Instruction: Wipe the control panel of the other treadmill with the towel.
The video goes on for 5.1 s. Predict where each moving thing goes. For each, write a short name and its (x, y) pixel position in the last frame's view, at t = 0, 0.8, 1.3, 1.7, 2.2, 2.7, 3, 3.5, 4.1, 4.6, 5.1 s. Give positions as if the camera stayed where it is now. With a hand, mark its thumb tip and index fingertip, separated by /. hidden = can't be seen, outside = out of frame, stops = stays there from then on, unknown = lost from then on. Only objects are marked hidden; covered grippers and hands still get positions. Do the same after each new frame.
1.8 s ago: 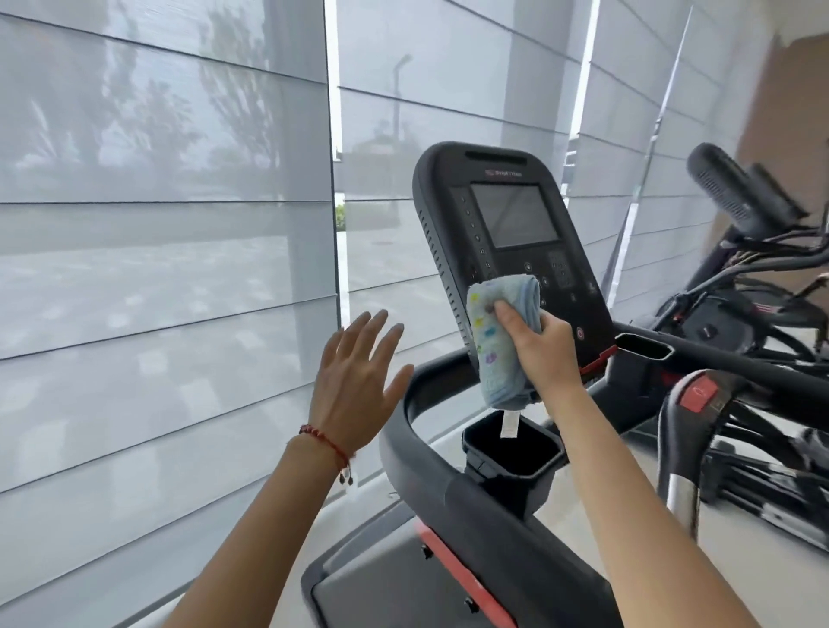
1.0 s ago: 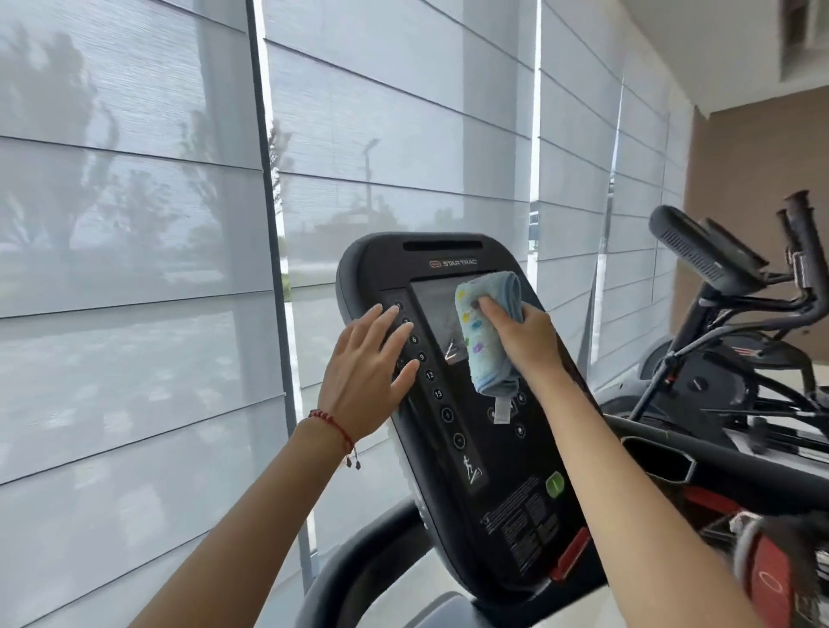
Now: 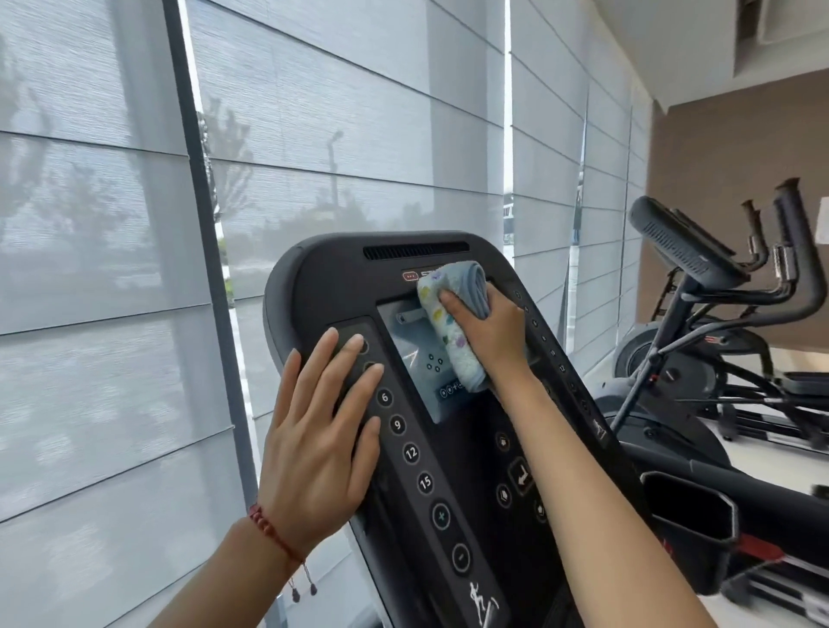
light blue polka-dot towel: (456, 321) (458, 353) (443, 412) (370, 320) (398, 455) (522, 551) (416, 478) outside (556, 432) (472, 496) (599, 411)
left hand: (374, 399)/(374, 362) (372, 402)/(375, 361) (371, 404)/(360, 357) (297, 297)/(300, 260) (303, 297)/(302, 258) (355, 395)/(353, 337) (372, 409)/(372, 371) (387, 418)/(382, 377) (408, 462)/(408, 419) (406, 460)/(404, 418) (434, 505)/(430, 458)
right hand: (439, 292)/(454, 306) (439, 328)/(458, 347) (417, 371)/(430, 387) (349, 268)/(376, 298) (373, 413)/(399, 422) (512, 495)/(523, 511) (407, 428)/(433, 447) (536, 574)/(549, 581) (542, 395)/(549, 415) (444, 467)/(471, 476) (586, 381)/(590, 398)

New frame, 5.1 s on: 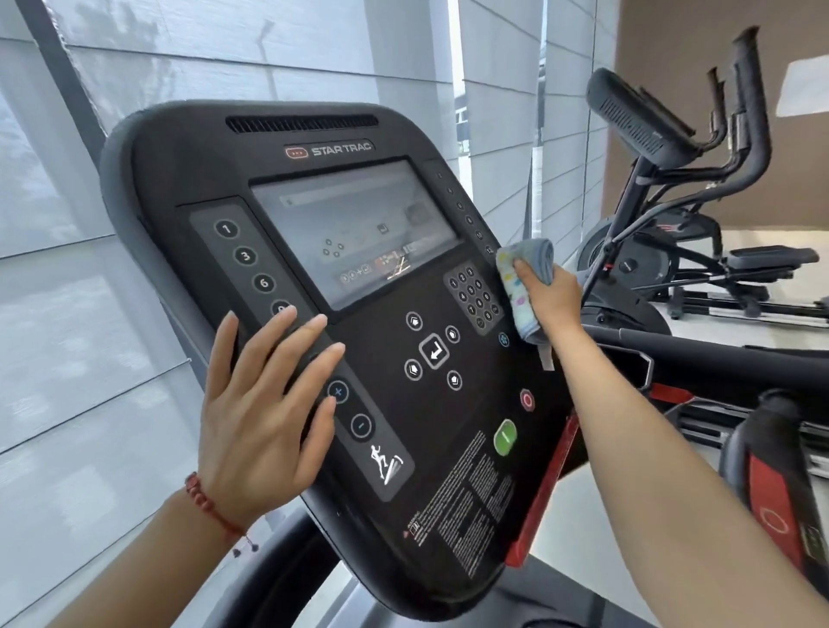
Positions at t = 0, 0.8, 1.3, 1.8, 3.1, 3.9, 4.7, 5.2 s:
light blue polka-dot towel: (525, 287) (509, 386) (526, 392) (545, 357) (486, 219) (536, 369) outside hidden
left hand: (329, 381)/(331, 341) (356, 404)/(342, 360) (347, 409)/(351, 374) (333, 362)/(322, 326) (279, 319)/(297, 286) (280, 342)/(271, 300) outside unknown
right hand: (511, 258)/(517, 276) (495, 357)/(509, 373) (514, 364)/(519, 371) (541, 323)/(541, 340) (477, 191)/(487, 214) (526, 328)/(532, 348) (199, 574)/(257, 574) unknown

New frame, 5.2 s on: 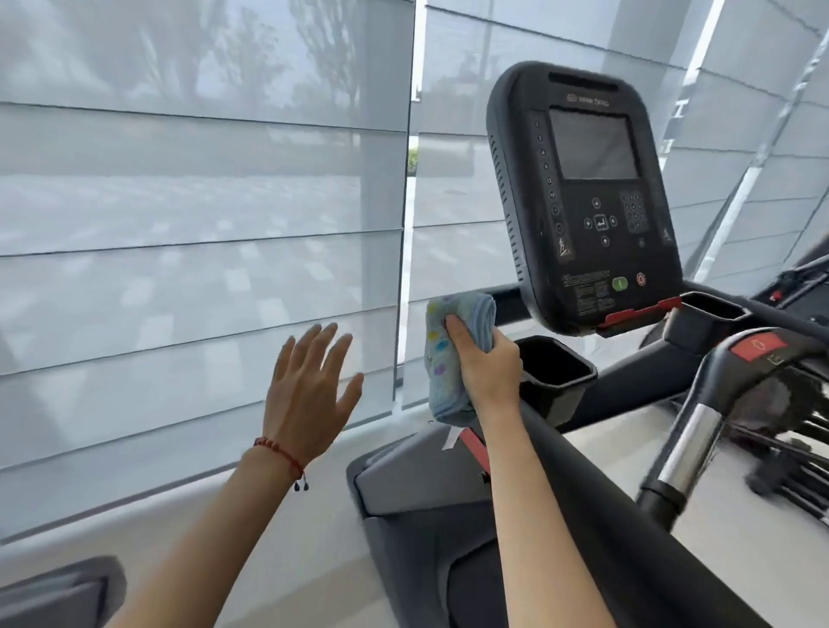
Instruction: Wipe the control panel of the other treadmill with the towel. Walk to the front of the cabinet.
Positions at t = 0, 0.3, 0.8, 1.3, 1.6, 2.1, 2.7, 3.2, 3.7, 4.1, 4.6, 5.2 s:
light blue polka-dot towel: (456, 356) (437, 482) outside outside outside hidden hidden hidden hidden hidden hidden hidden
left hand: (357, 370)/(342, 343) (311, 495)/(296, 455) outside outside outside unknown
right hand: (449, 312)/(453, 329) (422, 434)/(429, 448) outside outside outside unknown

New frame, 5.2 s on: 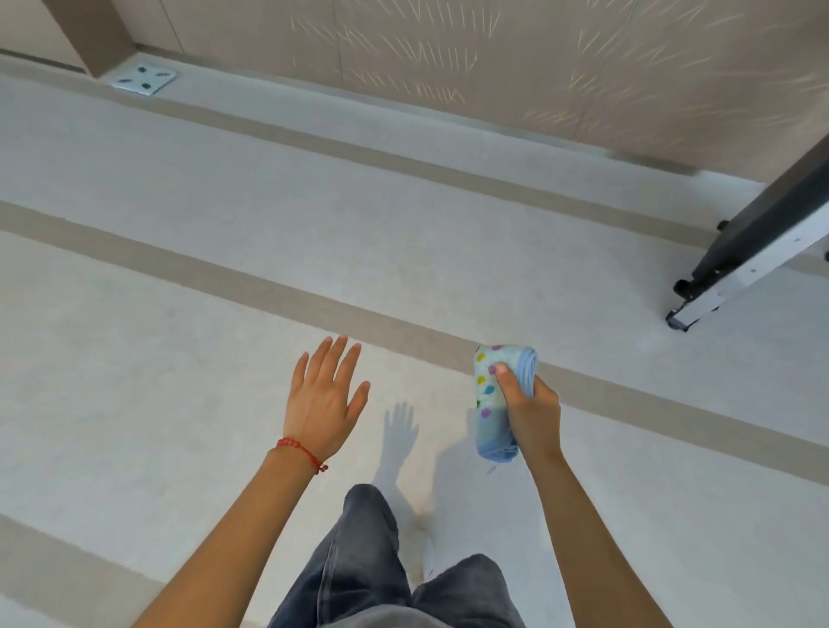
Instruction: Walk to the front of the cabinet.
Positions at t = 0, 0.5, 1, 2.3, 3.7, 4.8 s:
light blue polka-dot towel: (503, 400) (443, 218) (377, 130) (108, 59) outside outside
left hand: (369, 370)/(354, 359) (348, 208)/(336, 215) (299, 132)/(288, 148) (31, 75)/(30, 102) outside outside
right hand: (498, 365)/(497, 380) (437, 195)/(438, 205) (366, 114)/(368, 119) (87, 48)/(102, 59) outside outside

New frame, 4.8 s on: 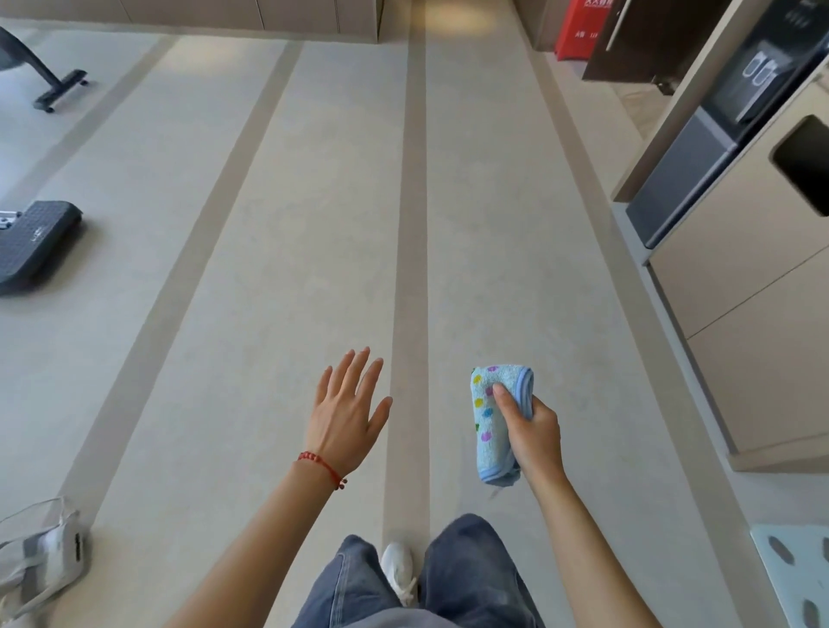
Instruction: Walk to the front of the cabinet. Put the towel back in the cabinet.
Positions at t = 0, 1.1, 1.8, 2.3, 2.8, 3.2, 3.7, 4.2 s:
light blue polka-dot towel: (500, 422) (510, 149) (568, 107) (640, 107) (699, 104) (782, 111) outside outside
left hand: (390, 387)/(376, 371) (460, 119)/(455, 127) (537, 77)/(532, 91) (621, 71)/(616, 85) (692, 71)/(689, 86) (772, 81)/(764, 97) outside outside
right hand: (494, 386)/(494, 406) (513, 131)/(510, 143) (578, 92)/(576, 99) (655, 97)/(653, 101) (717, 97)/(709, 101) (802, 105)/(792, 107) outside outside

